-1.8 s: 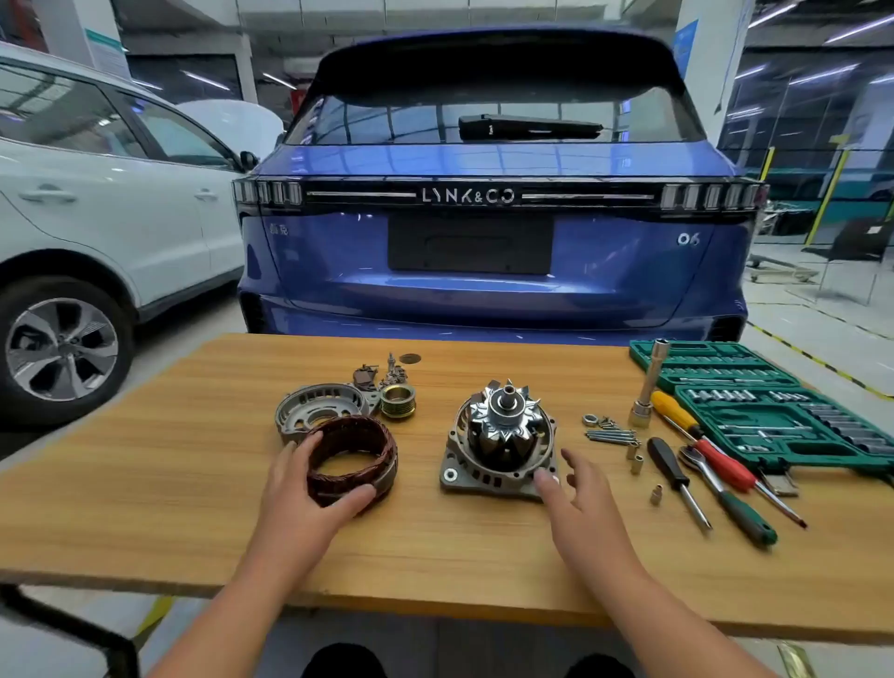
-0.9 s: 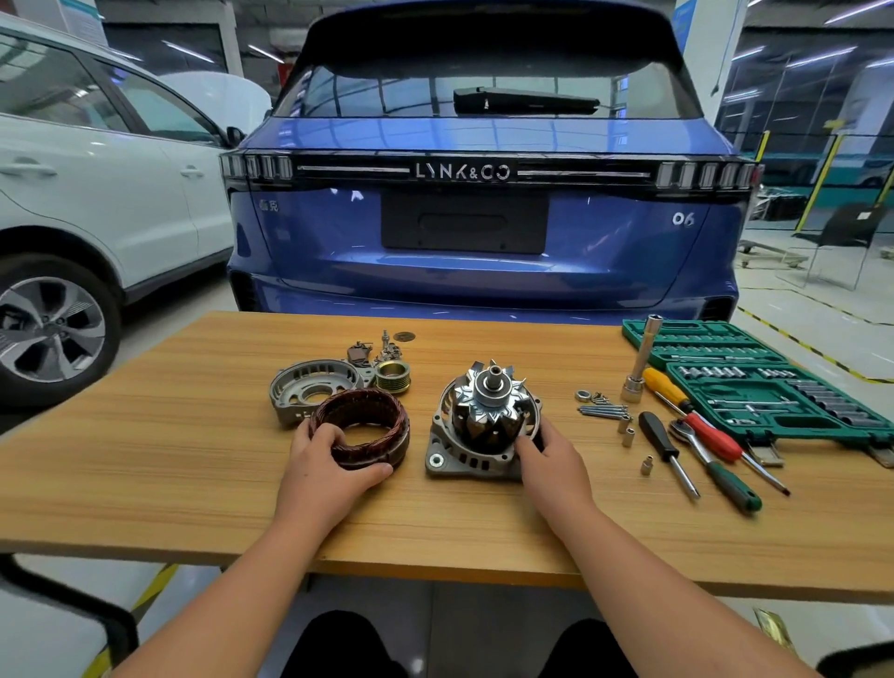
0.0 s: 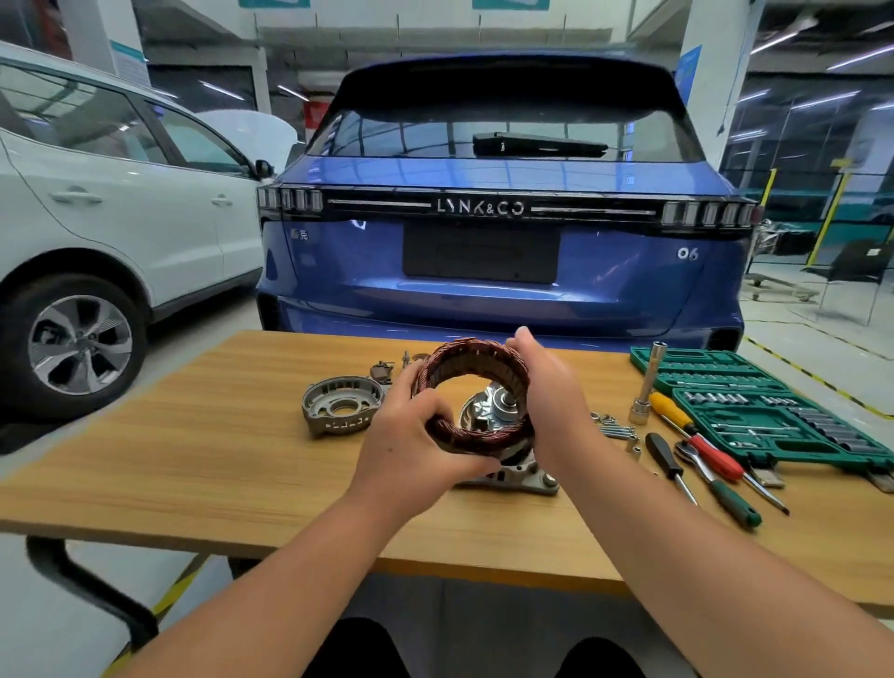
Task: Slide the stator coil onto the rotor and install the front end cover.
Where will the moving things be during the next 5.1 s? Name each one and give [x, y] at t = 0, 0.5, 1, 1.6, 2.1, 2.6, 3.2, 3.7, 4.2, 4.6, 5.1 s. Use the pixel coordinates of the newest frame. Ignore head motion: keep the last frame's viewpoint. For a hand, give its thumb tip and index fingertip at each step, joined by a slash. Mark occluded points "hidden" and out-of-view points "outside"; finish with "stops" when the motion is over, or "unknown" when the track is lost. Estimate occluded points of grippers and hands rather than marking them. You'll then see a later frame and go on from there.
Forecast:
copper stator coil ring: [474, 397] [517, 376] [513, 387] [508, 405] [507, 412] [508, 415] [507, 415] [507, 419] [504, 429] stops
silver front end cover: [344, 404] [344, 404] [344, 404] [344, 404] [344, 404] [344, 404] [344, 404] [344, 404] [344, 404] [346, 401] [396, 394]
rotor in rear housing: [500, 440] [500, 440] [500, 440] [500, 440] [500, 440] [500, 440] [500, 440] [504, 445] [502, 444] [502, 443] [504, 472]
left hand: [496, 467]/[459, 431] [461, 330]/[492, 330] [455, 351]/[488, 355] [464, 359]/[481, 368] [466, 372]/[478, 382] [467, 386]/[473, 392] [465, 383]/[484, 404] [448, 404]/[468, 418] [392, 434]/[391, 403] [356, 434]/[358, 417] [389, 387]/[391, 371]
right hand: [515, 332]/[488, 358] [577, 327]/[530, 340] [556, 337]/[521, 354] [542, 359]/[514, 374] [545, 382]/[534, 371] [553, 382]/[533, 382] [550, 394]/[534, 387] [552, 412]/[546, 398] [560, 410]/[545, 406] [560, 408]/[543, 406] [535, 421]/[553, 401]

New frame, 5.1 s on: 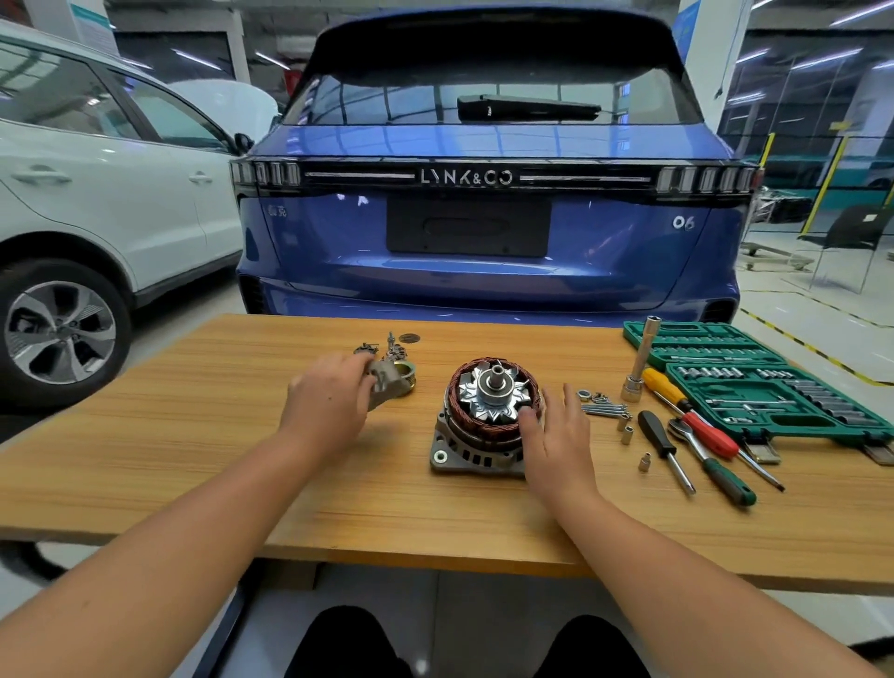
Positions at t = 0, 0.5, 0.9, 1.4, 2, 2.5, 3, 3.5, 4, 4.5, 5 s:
silver front end cover: [374, 380] [449, 368] [483, 359] [502, 384] [496, 392] stops
left hand: [367, 373]/[370, 356] [460, 336]/[462, 291] [445, 348]/[445, 323] [468, 363]/[457, 356] [470, 371]/[456, 361] [473, 355]/[472, 370] [470, 354]/[476, 366] [469, 353]/[475, 370] [467, 354]/[475, 368] [472, 355]/[478, 368] [478, 352]/[467, 361]
right hand: [522, 404]/[542, 382] [434, 401]/[465, 349] [498, 324]/[509, 331] [523, 353]/[527, 346] [520, 364]/[518, 361] [517, 359]/[520, 362] [513, 356]/[516, 351] [514, 354]/[515, 350] [512, 349]/[513, 352] stops

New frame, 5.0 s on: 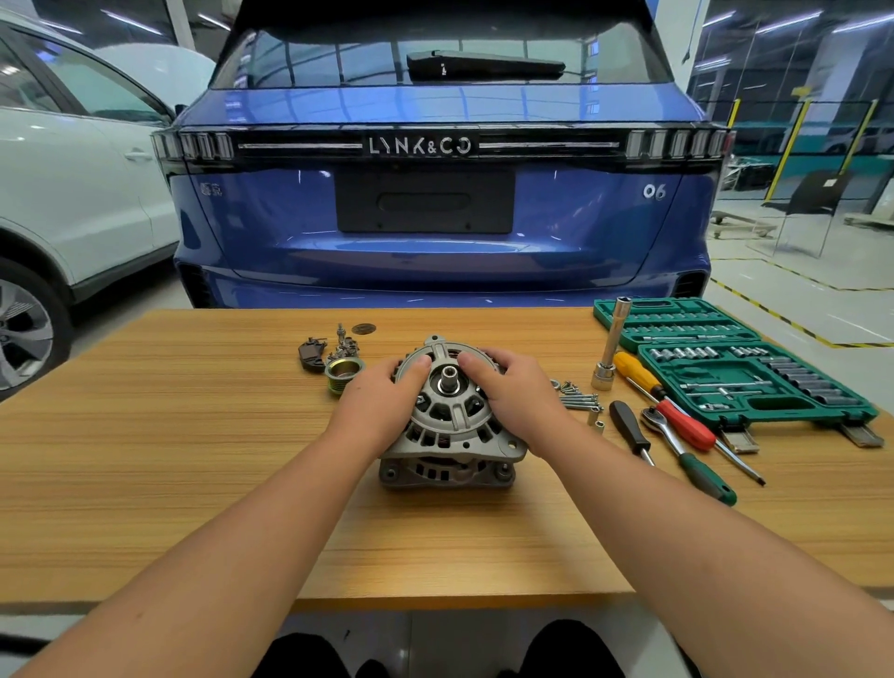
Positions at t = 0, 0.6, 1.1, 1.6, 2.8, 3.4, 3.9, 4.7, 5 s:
silver front end cover: [450, 403] [452, 398] [444, 387] [436, 390] [443, 404] [446, 394] [447, 397] [448, 405] [447, 405]
left hand: [425, 350]/[417, 359] [416, 352]/[426, 359] [424, 343]/[430, 399] [419, 348]/[428, 401] [435, 349]/[438, 394] [443, 336]/[433, 395] [440, 339]/[432, 392] [423, 339]/[399, 384] [421, 341]/[398, 384]
right hand: [460, 351]/[466, 351] [463, 348]/[493, 359] [461, 347]/[460, 398] [455, 347]/[459, 389] [458, 340]/[470, 386] [452, 350]/[456, 388] [459, 346]/[473, 385] stops

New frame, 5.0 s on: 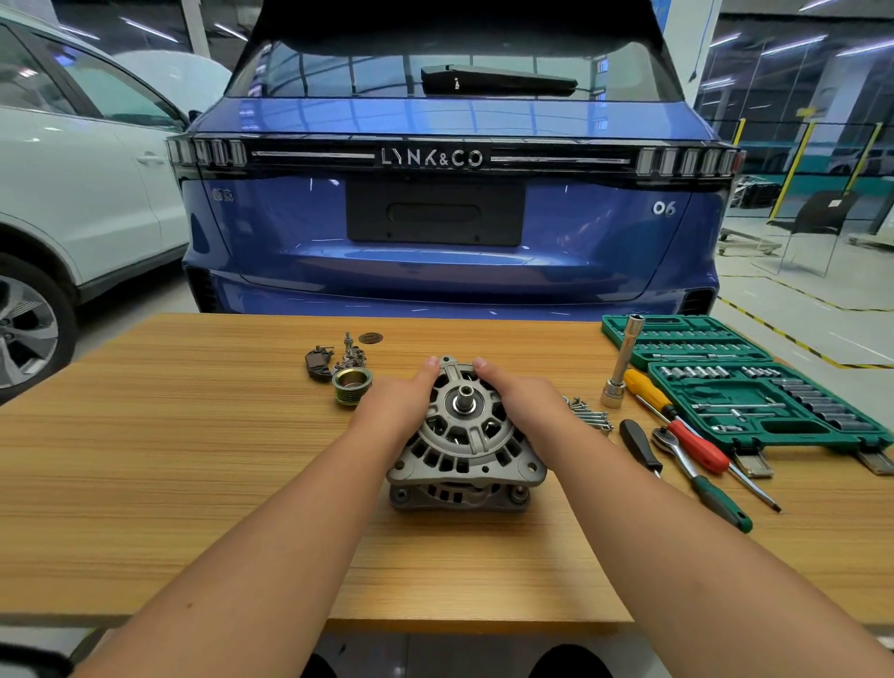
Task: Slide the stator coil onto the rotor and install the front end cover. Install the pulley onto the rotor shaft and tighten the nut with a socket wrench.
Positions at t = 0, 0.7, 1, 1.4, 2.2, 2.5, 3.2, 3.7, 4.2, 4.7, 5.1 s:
silver front end cover: [465, 425] [463, 422] [499, 445] stops
brass-colored pulley: [352, 386] [352, 386] [352, 386] [352, 386] [355, 397] [425, 352] [467, 389] stops
steel shaft nut: hidden [563, 405] [563, 405] [563, 405] [563, 405] [563, 405] [563, 405] [563, 405] [563, 405] [546, 382] [534, 364]
left hand: [432, 354]/[406, 396] [409, 413]/[426, 423] [446, 507]/[427, 451] [351, 418]/[332, 390] [379, 393]/[363, 411] [454, 378]/[431, 368] [491, 424]/[459, 384] [490, 417]/[457, 378] [503, 404]/[464, 353] [499, 410]/[460, 361] [502, 412]/[464, 364]
right hand: [470, 361]/[480, 404] [503, 403]/[490, 412] [523, 426]/[507, 422] [525, 426]/[507, 432] [533, 426]/[506, 430] [531, 424]/[506, 425] [532, 424]/[502, 432] [532, 425]/[503, 433] [534, 419]/[508, 431] [556, 391]/[551, 386] [561, 397]/[561, 393]

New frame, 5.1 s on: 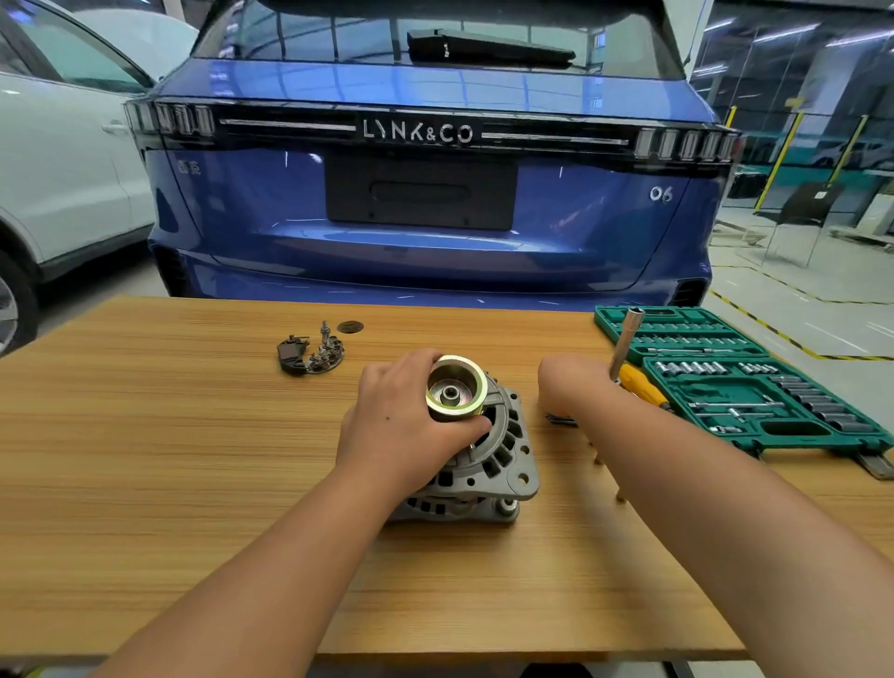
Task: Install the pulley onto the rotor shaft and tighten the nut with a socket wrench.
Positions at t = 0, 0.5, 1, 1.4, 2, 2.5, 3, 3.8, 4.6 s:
steel shaft nut: [525, 361] [509, 338] [453, 384] hidden hidden hidden hidden hidden hidden
left hand: [491, 417]/[449, 361] [490, 416]/[447, 358] [493, 419]/[458, 381] [493, 417]/[451, 377] stops
right hand: [552, 393]/[552, 389] [505, 341]/[501, 327] [459, 377]/[466, 392] [451, 378]/[459, 387] [444, 377]/[470, 386] [456, 380]/[451, 385] [464, 376]/[477, 386] [460, 381]/[451, 387] [448, 374]/[469, 381]

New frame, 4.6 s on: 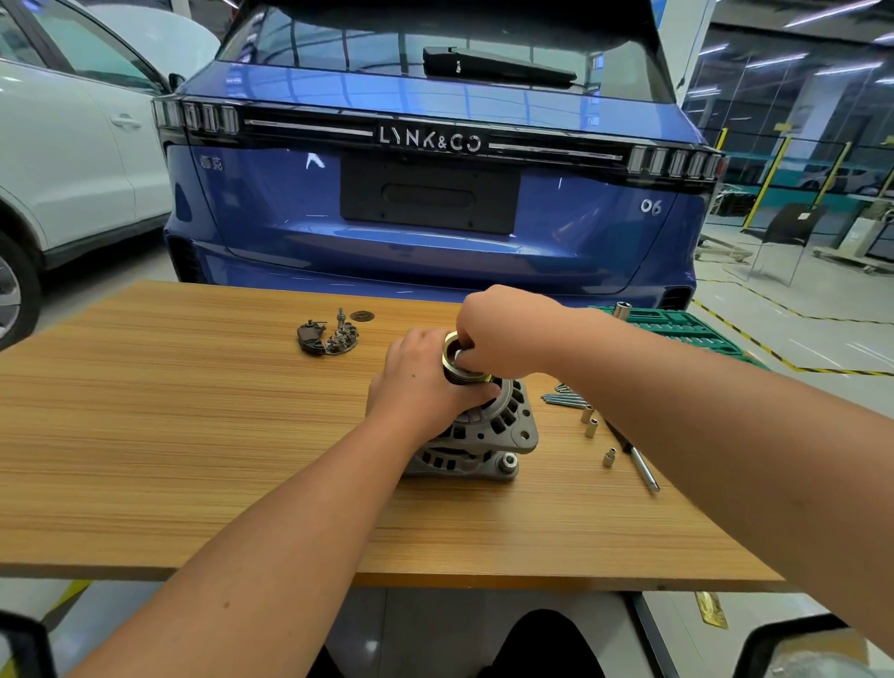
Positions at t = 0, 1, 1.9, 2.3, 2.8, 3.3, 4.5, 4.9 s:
socket wrench with extension bar: [622, 310] [622, 310] [622, 310] [609, 354] [574, 325] [545, 280] [488, 310] [489, 311]
left hand: [498, 382]/[462, 348] [498, 380]/[457, 344] [496, 380]/[454, 334] [496, 381]/[455, 336] [497, 381]/[457, 335] [501, 381]/[460, 343] [483, 350]/[478, 334] [482, 350]/[480, 331]
right hand: [464, 346]/[481, 351] [469, 338]/[485, 348] [569, 324]/[574, 323] [612, 335]/[611, 327] [577, 310]/[565, 306] [556, 235]/[546, 247] [449, 273]/[508, 278] [465, 261]/[531, 273]

